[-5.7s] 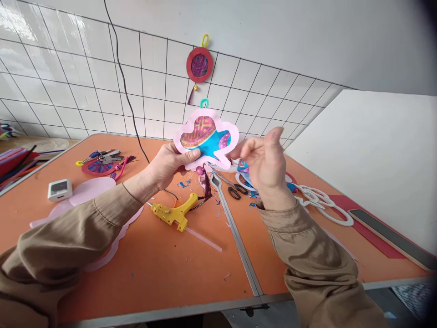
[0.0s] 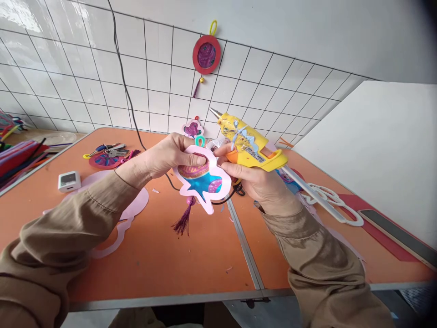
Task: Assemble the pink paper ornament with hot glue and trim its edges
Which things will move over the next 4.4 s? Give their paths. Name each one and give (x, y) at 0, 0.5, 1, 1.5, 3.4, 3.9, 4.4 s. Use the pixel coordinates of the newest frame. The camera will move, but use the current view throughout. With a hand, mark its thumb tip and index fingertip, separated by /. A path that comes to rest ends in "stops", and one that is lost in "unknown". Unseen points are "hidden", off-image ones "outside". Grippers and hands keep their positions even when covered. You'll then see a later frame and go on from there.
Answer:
pink paper ornament with tassel: (203, 175) (203, 182) (202, 177) (203, 179) (177, 161) (190, 165) (199, 169)
yellow hot glue gun: (247, 144) (238, 154) (242, 157) (241, 156) (255, 173) (247, 152) (246, 148)
left hand: (214, 164)/(205, 163) (207, 186)/(198, 178) (206, 182)/(204, 175) (213, 183)/(206, 177) (183, 157)/(180, 153) (197, 155)/(194, 155) (208, 165)/(203, 161)
right hand: (215, 159)/(213, 155) (209, 168)/(211, 160) (213, 173)/(214, 163) (212, 170)/(214, 161) (223, 191)/(219, 184) (220, 155)/(219, 160) (219, 156)/(217, 149)

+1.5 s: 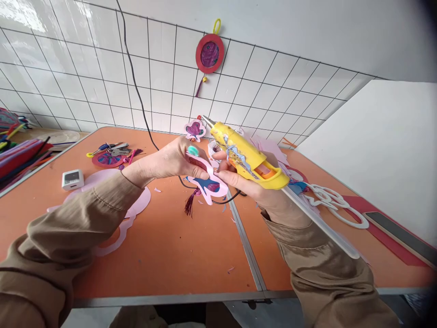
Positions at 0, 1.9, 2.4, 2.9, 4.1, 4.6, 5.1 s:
pink paper ornament with tassel: (206, 179) (180, 160) (193, 165) (202, 168) (199, 168) (201, 171) (208, 169)
yellow hot glue gun: (244, 156) (256, 174) (250, 152) (250, 148) (270, 139) (240, 147) (246, 142)
left hand: (216, 183)/(209, 177) (186, 157)/(183, 152) (200, 155)/(197, 154) (211, 165)/(205, 161) (206, 140)/(202, 143) (213, 139)/(205, 151) (220, 147)/(193, 160)
right hand: (214, 170)/(217, 161) (226, 191)/(222, 184) (223, 154)/(222, 160) (222, 156)/(220, 149) (240, 145)/(239, 143) (216, 155)/(217, 145) (217, 151)/(222, 151)

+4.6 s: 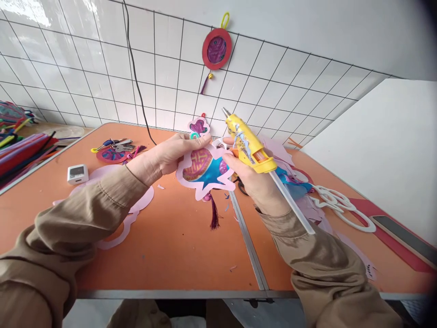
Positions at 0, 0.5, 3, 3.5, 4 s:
pink paper ornament with tassel: (206, 169) (213, 166) hidden (200, 139) (210, 170)
yellow hot glue gun: (247, 145) (254, 140) (168, 168) stops
black-handled scissors: (241, 185) (241, 185) (241, 185) (256, 171) (296, 136)
left hand: (219, 136)/(211, 148) (227, 145)/(198, 157) unknown
right hand: (221, 153)/(223, 142) (222, 148)/(227, 149) (229, 154)/(228, 158) unknown

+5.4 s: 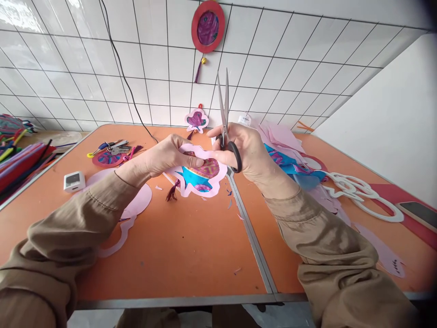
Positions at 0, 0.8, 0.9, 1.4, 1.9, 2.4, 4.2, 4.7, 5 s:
pink paper ornament with tassel: (200, 172) (188, 171) (192, 175) (196, 171) (184, 166) (183, 165) (181, 165) stops
black-handled scissors: (225, 135) (226, 138) (222, 141) (225, 140) (221, 163) (217, 164) (216, 164) (212, 166) (211, 166)
left hand: (209, 169)/(198, 167) (201, 169)/(188, 167) (202, 172)/(192, 171) (202, 164)/(195, 168) (190, 152)/(185, 150) (187, 151)/(186, 154) (186, 152)/(181, 153) (183, 154)/(182, 155) (183, 156)/(185, 154)
right hand: (203, 157)/(210, 140) (221, 149)/(213, 150) (208, 162)/(209, 153) (202, 160)/(210, 149) (217, 180)/(223, 176) (213, 181)/(222, 181) (213, 185)/(235, 178) (209, 186)/(229, 180) (208, 189)/(224, 184)

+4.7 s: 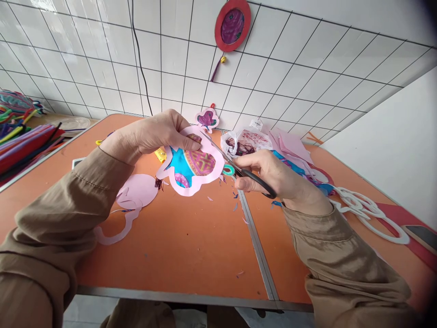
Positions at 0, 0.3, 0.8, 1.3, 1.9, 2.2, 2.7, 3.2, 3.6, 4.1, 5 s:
left hand: (199, 150)/(196, 151) (199, 152)/(198, 151) (199, 155)/(194, 154) (201, 155)/(194, 155) (199, 157)/(194, 155) (200, 157)/(195, 155) (202, 158)/(197, 157) (199, 161)/(198, 159) (200, 161)/(198, 159) (198, 159)/(198, 158) (195, 163)/(200, 158)
right hand: (229, 186)/(244, 182) (228, 189)/(238, 185) (227, 192)/(246, 185) (224, 192)/(243, 187) (225, 192)/(240, 186) (227, 193)/(239, 186) (226, 193)/(237, 186) (224, 194)/(234, 188) (229, 193)/(240, 187) (224, 192)/(235, 189) (227, 191)/(241, 187)

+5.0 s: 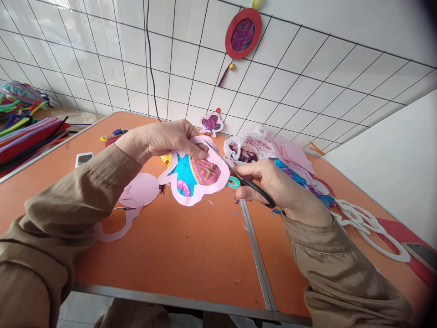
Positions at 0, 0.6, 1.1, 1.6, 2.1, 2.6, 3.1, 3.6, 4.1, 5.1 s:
pink paper ornament with tassel: (197, 171) (199, 172) (199, 170) (202, 174) (205, 170) (202, 169) (203, 169) (202, 170) (202, 174) (208, 170)
black-handled scissors: (236, 174) (238, 175) (244, 176) (245, 179) (246, 173) (243, 171) (243, 171) (245, 172) (245, 173) (248, 168)
left hand: (200, 164)/(205, 160) (211, 161)/(208, 162) (211, 158)/(209, 158) (217, 158)/(210, 162) (216, 154)/(213, 155) (214, 154)/(213, 154) (216, 153)/(215, 153) (216, 155)/(211, 155) (216, 159)/(213, 161) (220, 152)/(217, 154)
right hand: (232, 195)/(244, 192) (241, 198)/(239, 190) (247, 194)/(239, 190) (248, 198)/(239, 189) (246, 195)/(229, 182) (247, 195)/(247, 185) (243, 194)/(247, 185) (247, 195)/(245, 186) (252, 203)/(239, 190) (247, 188)/(240, 181)

